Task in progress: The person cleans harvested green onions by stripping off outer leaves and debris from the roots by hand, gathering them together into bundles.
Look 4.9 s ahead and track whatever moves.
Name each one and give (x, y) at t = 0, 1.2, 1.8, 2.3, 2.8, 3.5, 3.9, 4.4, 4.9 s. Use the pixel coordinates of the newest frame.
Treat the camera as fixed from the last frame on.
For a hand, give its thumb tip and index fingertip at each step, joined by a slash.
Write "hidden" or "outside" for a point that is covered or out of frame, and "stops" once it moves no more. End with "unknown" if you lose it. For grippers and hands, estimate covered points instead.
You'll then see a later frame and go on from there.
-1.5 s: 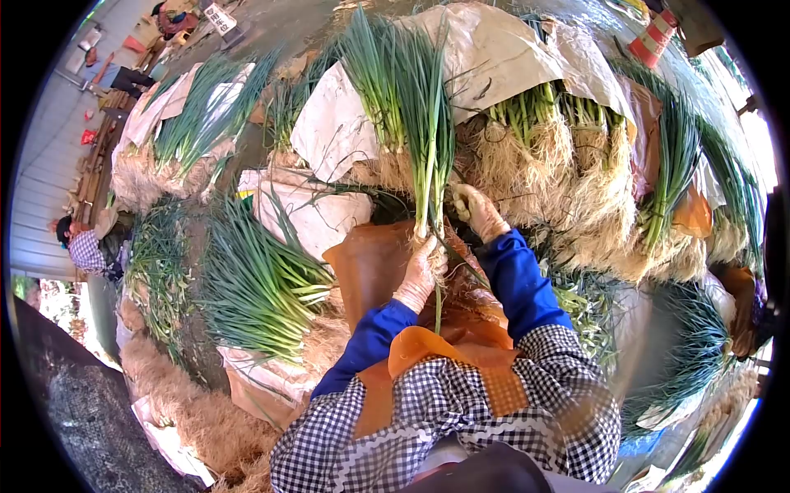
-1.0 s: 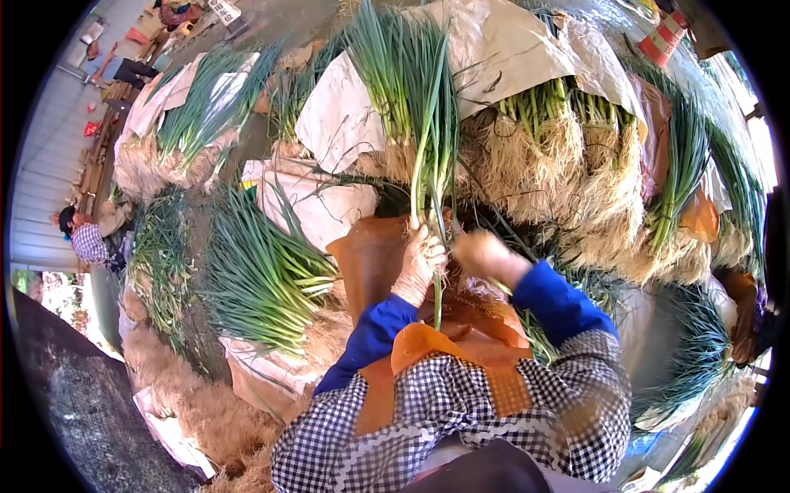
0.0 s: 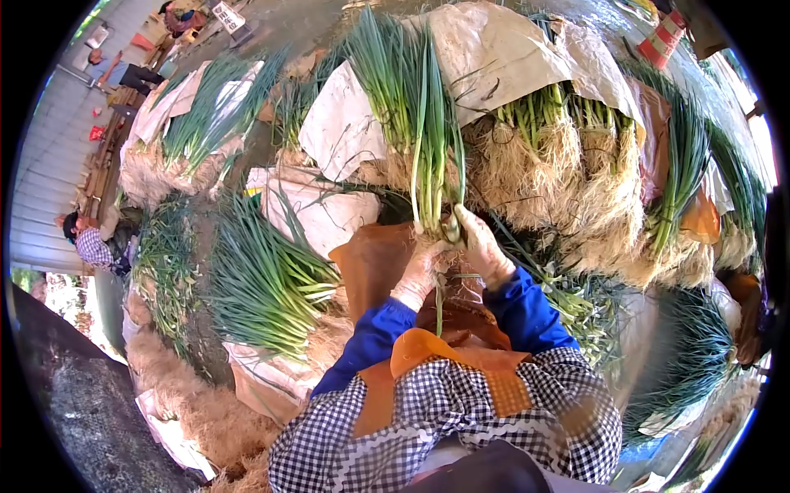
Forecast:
bunch of green onions: (434, 160) (433, 155) (416, 160) (432, 162) (431, 161) (436, 165) (435, 170) (425, 166) (420, 158)
left hand: (442, 240)/(445, 229) (440, 237)/(443, 233) (417, 235)/(427, 236) (426, 239)/(432, 240) (425, 238)/(438, 243) (433, 246)/(441, 251) (419, 240)/(431, 248) (411, 235)/(430, 232) (415, 239)/(422, 239)
right hand: (464, 211)/(453, 222) (485, 214)/(485, 215) (520, 283)/(528, 280) (437, 273)/(435, 273) (435, 185)/(428, 183) (431, 169)/(433, 166) (467, 225)/(460, 228) (493, 251)/(492, 242) (470, 225)/(467, 236)

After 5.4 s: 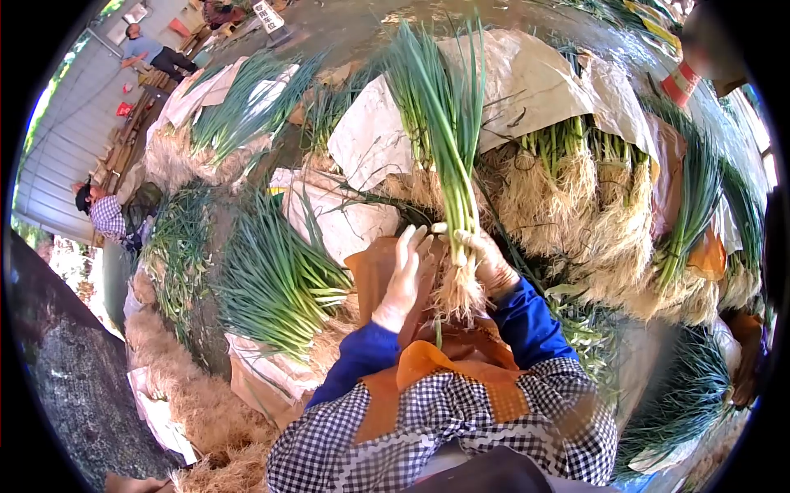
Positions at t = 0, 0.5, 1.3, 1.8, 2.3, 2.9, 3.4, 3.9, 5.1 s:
bunch of green onions: (457, 185) (433, 196) (325, 194) (351, 211) (356, 200) (415, 232) (419, 234) (419, 241) (408, 239)
small handful of green onions: hidden hidden (399, 121) (399, 121) (444, 122) (454, 182) (455, 189) (453, 196) (444, 196)
left hand: (437, 258)/(433, 234) (432, 282)/(450, 273) (366, 206)/(373, 203) (382, 208)/(394, 202) (399, 227)/(400, 218) (471, 277)/(475, 274) (473, 282)/(475, 275) (477, 288)/(478, 281) (457, 277)/(463, 275)
right hand: (457, 233)/(441, 227) (454, 194)/(447, 192) (408, 281)/(404, 287) (450, 242)/(451, 230) (457, 154)/(467, 150) (476, 218)/(486, 223) (473, 221)/(485, 221) (504, 255)/(511, 260) (479, 279)/(481, 281)

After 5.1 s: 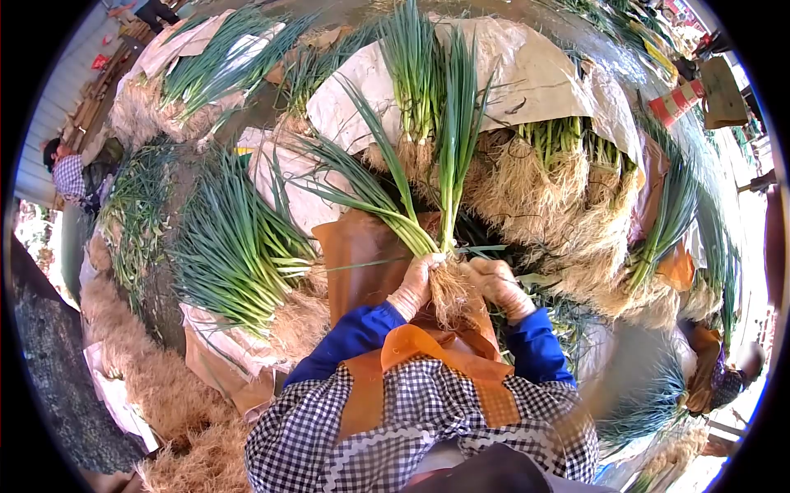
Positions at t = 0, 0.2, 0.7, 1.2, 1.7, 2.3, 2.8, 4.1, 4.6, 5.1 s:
bunch of green onions: (390, 212) (396, 213) (387, 213) (381, 209) (388, 213) (385, 207) (382, 201) (382, 200) (377, 197) (385, 208)
small handful of green onions: (453, 170) (455, 172) (449, 173) (451, 170) (461, 167) (464, 167) (476, 167) (477, 180) (470, 167) (476, 179)
left hand: (438, 256)/(444, 254) (442, 257)/(442, 259) (424, 262)/(436, 254) (417, 258)/(427, 256) (428, 262)/(430, 262) (424, 249)/(433, 248) (427, 244)/(441, 238) (417, 248)/(430, 248) (418, 247)/(433, 244) (425, 262)/(440, 265)
right hand: (463, 260)/(465, 262) (458, 225)/(459, 231) (469, 300)/(470, 303) (453, 182)/(440, 189) (454, 190)/(464, 201) (499, 271)/(502, 269) (461, 304)/(469, 301) (452, 235)/(450, 242) (514, 305)/(515, 303) (458, 196)/(442, 189)

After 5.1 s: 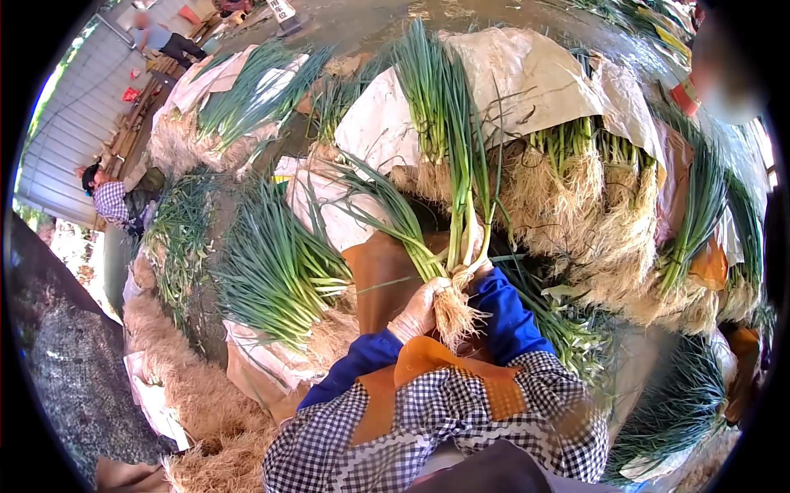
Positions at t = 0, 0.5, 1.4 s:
left hand: (443, 278)/(458, 281) (438, 273)/(449, 272) (429, 269)/(448, 260)
right hand: (472, 212)/(457, 206) (469, 306)/(471, 297) (484, 308)/(485, 305)

